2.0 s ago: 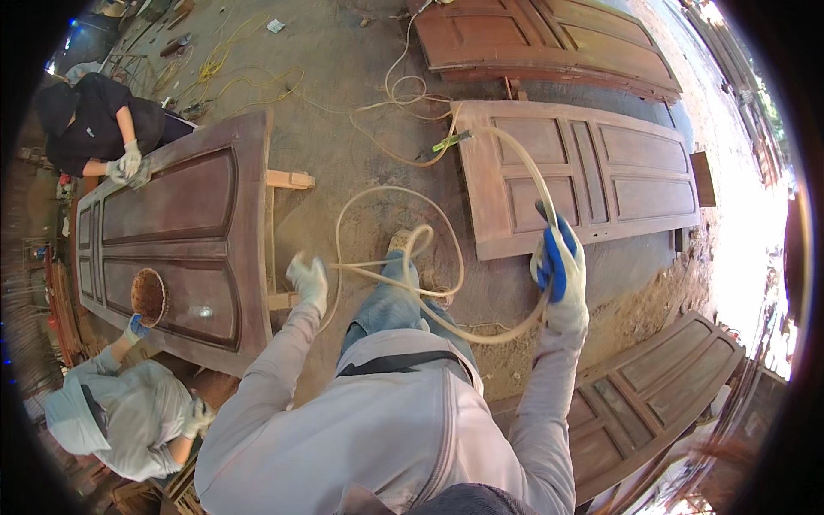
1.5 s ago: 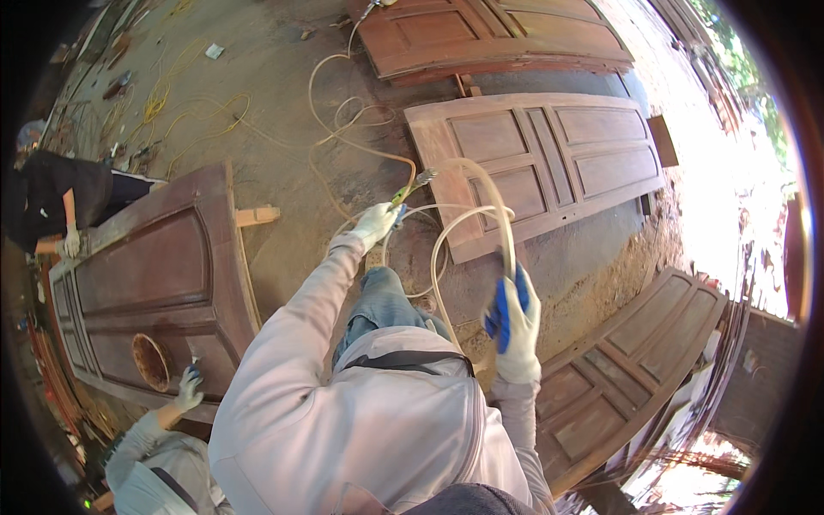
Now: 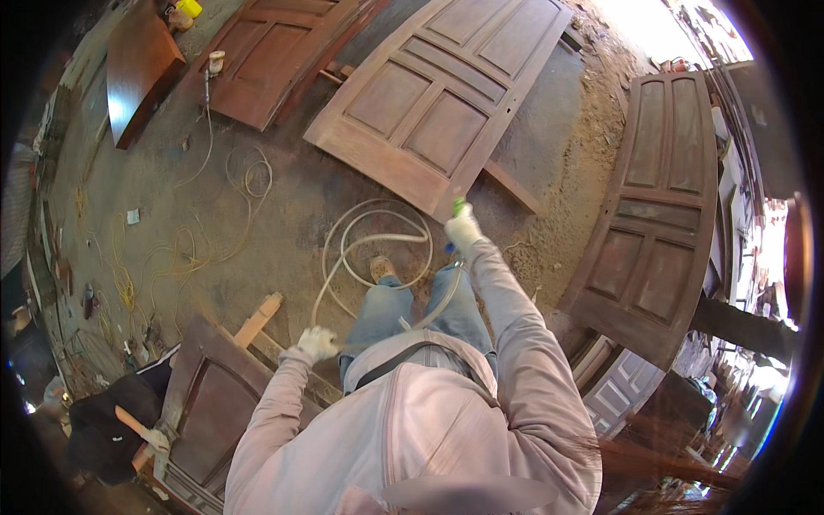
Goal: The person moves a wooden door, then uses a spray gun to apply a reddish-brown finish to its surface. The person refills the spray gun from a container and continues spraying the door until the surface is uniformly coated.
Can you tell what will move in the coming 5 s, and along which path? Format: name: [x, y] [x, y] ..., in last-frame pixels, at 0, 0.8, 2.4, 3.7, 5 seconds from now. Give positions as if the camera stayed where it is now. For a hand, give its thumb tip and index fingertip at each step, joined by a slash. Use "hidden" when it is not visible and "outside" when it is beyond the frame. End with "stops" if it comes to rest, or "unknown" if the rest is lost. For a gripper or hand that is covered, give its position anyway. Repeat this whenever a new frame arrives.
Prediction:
green air blow gun: [458, 206] [392, 119] [540, 85] [496, 3] outside
cream air hose of the blow gun: [337, 264] [341, 234] [496, 119] [545, 38] [552, 26]
left hand: [340, 347]/[334, 341] [387, 352]/[379, 366] [540, 180]/[535, 193] [591, 73]/[589, 78] [605, 67]/[604, 72]
right hand: [451, 220]/[456, 208] [397, 117]/[400, 121] [546, 88]/[540, 89] [501, 2]/[498, 7] outside/[495, 3]

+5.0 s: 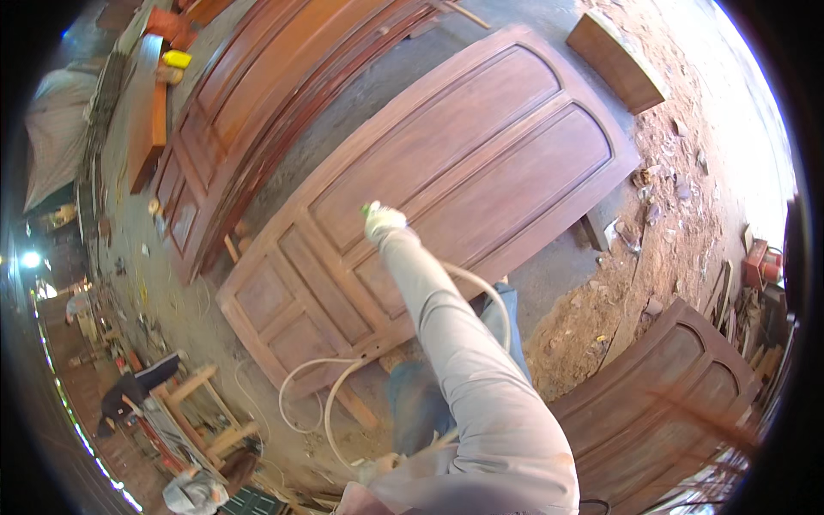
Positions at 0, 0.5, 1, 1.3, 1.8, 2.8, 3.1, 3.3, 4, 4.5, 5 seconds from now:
green air blow gun: [368, 210] [574, 161] [571, 212] [549, 264] [592, 238] [539, 160] [584, 133] [523, 139] [449, 68] [448, 179] [292, 285]
cream air hose of the blow gun: [337, 384] [403, 321] [390, 342] [391, 341] [392, 349] [378, 375] [375, 387] [380, 397] [384, 414] [385, 435] [349, 469]
left hand: [395, 457]/[390, 459] [450, 418]/[439, 424] [447, 418]/[432, 422] [443, 420]/[432, 425] [437, 421]/[425, 428] [435, 439]/[424, 442] [439, 446]/[431, 450] [445, 453]/[439, 457] [458, 466]/[454, 471] [436, 481]/[434, 486] [354, 514]/outside
right hand: [370, 208]/[378, 212] [582, 160]/[583, 160] [580, 210]/[587, 206] [567, 262]/[572, 257] [605, 242]/[607, 240] [553, 165]/[559, 159] [579, 141]/[582, 132] [526, 142]/[534, 136] [452, 72]/[464, 76] [433, 190]/[450, 196] [306, 273]/[313, 263]

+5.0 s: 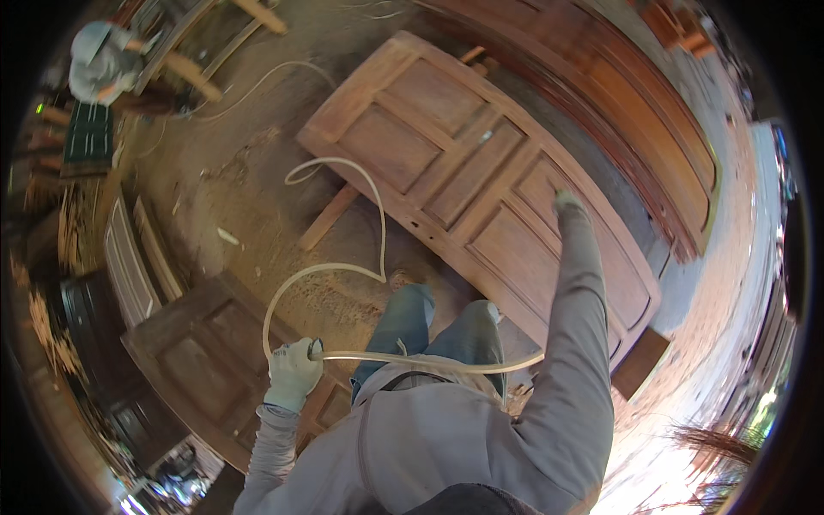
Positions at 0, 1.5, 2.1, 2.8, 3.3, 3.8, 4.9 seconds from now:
green air blow gun: [558, 192] hidden [192, 205] stops
cream air hose of the blow gun: [306, 272] [146, 158] [211, 140] stops
left hand: [319, 344]/[313, 352] [83, 209]/[82, 218] [158, 161]/[162, 164] outside outside outside outside
right hand: [552, 194]/[553, 195] [297, 111]/[296, 118] [312, 154]/[309, 163] outside [356, 38]/[353, 44] outside outside

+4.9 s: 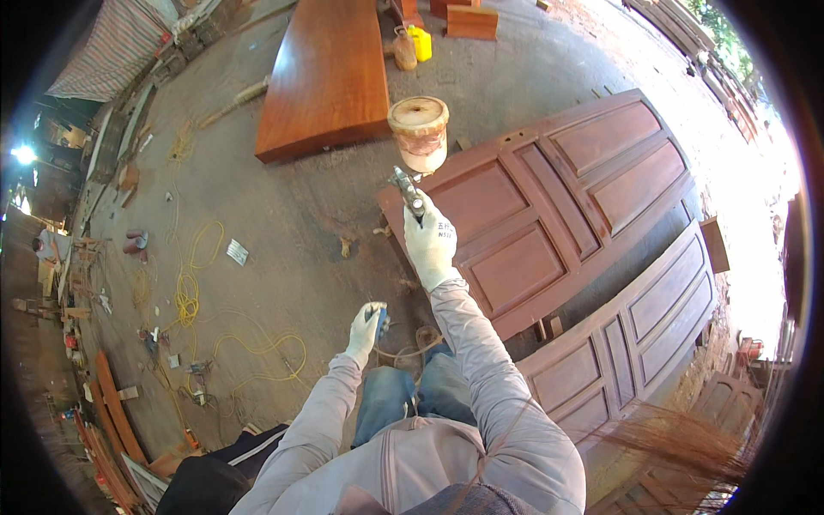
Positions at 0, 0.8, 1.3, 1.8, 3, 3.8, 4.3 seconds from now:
spray gun with paint cup: [416, 165] [321, 280] [219, 316] [234, 224] [303, 80] [418, 19] [432, 15]
thin spray gun hose: [402, 355] [359, 394] hidden hidden hidden hidden [362, 60]
round paint cup lid: [418, 113] [337, 201] [221, 306] [253, 197] [303, 57] [447, 17] [430, 25]
left hand: [380, 312]/[384, 309] [285, 314]/[305, 299] [233, 320]/[235, 306] [251, 237]/[250, 224] [302, 89]/[310, 82] [407, 29]/[414, 20] [423, 29]/[424, 22]
right hand: [410, 209]/[416, 195] [309, 327]/[323, 297] [215, 344]/[227, 303] [237, 225]/[260, 187] [308, 72]/[301, 60] [431, 5]/[446, 9] [425, 15]/[434, 21]

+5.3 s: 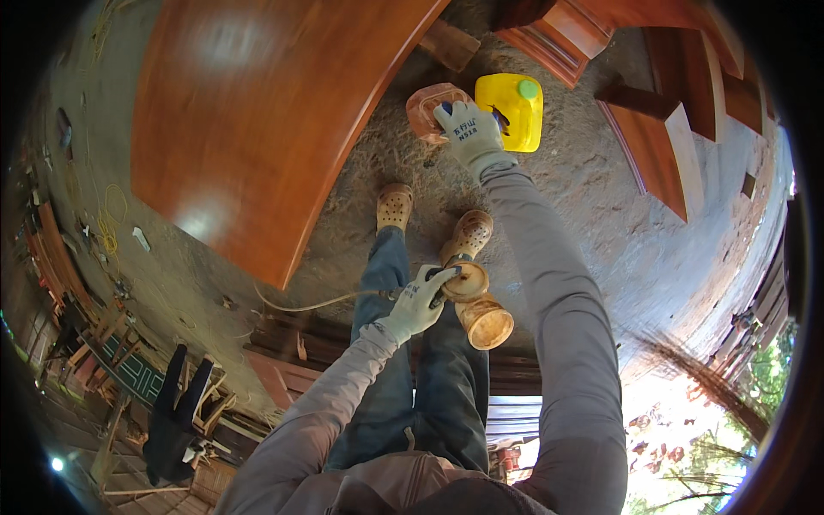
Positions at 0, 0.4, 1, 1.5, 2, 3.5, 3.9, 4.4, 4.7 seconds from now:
spray gun with paint cup: [475, 309] [486, 289] [480, 283] [479, 290] [459, 305] [519, 322] [576, 328] [579, 323] [583, 313]
thin spray gun hose: [309, 306] [313, 292] [306, 285] [299, 278] [286, 288] [322, 396] [338, 399] [342, 389] [347, 382]
round paint cup lid: [463, 279] [472, 255] [466, 249] [465, 261] [444, 271] [487, 291] [554, 294] [560, 288] [561, 277]
stained clear plastic jug of finish: [435, 113] [435, 113] [435, 113] [435, 113] [435, 113] [597, 400] [623, 431] [624, 445] [633, 439]
small jug cap: [448, 111] [455, 109] [454, 112] [448, 222] hidden hidden hidden hidden hidden
left hand: [443, 296]/[455, 269] [450, 274]/[461, 244] [445, 266]/[455, 237] [440, 271]/[449, 241] [421, 288]/[429, 262] [461, 320]/[463, 291] [520, 317]/[534, 291] [526, 313]/[538, 282] [529, 305]/[538, 270]
right hand: [451, 130]/[445, 116] [441, 124]/[450, 111] [467, 131]/[456, 126] [456, 233]/[464, 202] [427, 149]/[468, 163] [581, 383]/[614, 347] [608, 404]/[636, 365] [611, 411]/[637, 370] [618, 402]/[644, 363]

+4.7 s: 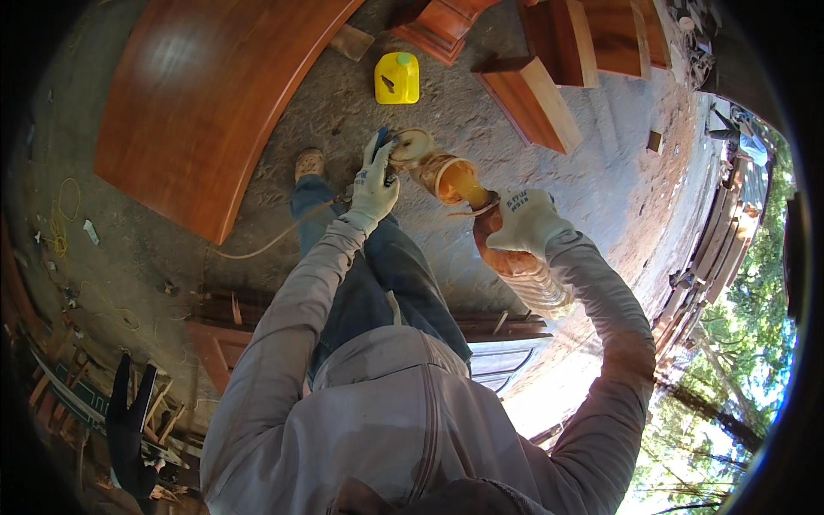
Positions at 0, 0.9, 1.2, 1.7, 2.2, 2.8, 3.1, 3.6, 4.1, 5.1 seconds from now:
spray gun with paint cup: [438, 173] [415, 165] [420, 172] [441, 178] [463, 191] [465, 203] [462, 188] [459, 190] [461, 181] [460, 173]
thin spray gun hose: [266, 246] [285, 204] [313, 174] [331, 172] [338, 172] [339, 175] [345, 170] [340, 171] [337, 169] [324, 172]
round paint cup lid: [412, 147] [397, 142] [404, 148] [430, 154] [452, 167] [459, 178] [451, 164] [447, 167] [447, 159] [441, 152]
stained clear plastic jug of finish: [518, 255] [471, 141] [464, 101] stops
small jug cap: hidden hidden hidden hidden [442, 154] [479, 144] [492, 104] stops
left hand: [395, 173]/[393, 142] [381, 162]/[384, 135] [390, 163]/[395, 139] [411, 167]/[421, 144] [431, 179]/[445, 154] [436, 187]/[450, 166] [430, 176]/[443, 153] [426, 179]/[439, 155] [426, 173]/[438, 146] [425, 170]/[430, 141]
right hand: [494, 237]/[510, 209] [473, 149]/[497, 142] [464, 107]/[489, 110] [437, 136]/[439, 128] [445, 155]/[445, 142] [475, 145]/[476, 143] [489, 111]/[498, 98] [483, 115]/[491, 101] [489, 117]/[491, 103] [488, 109]/[501, 105]

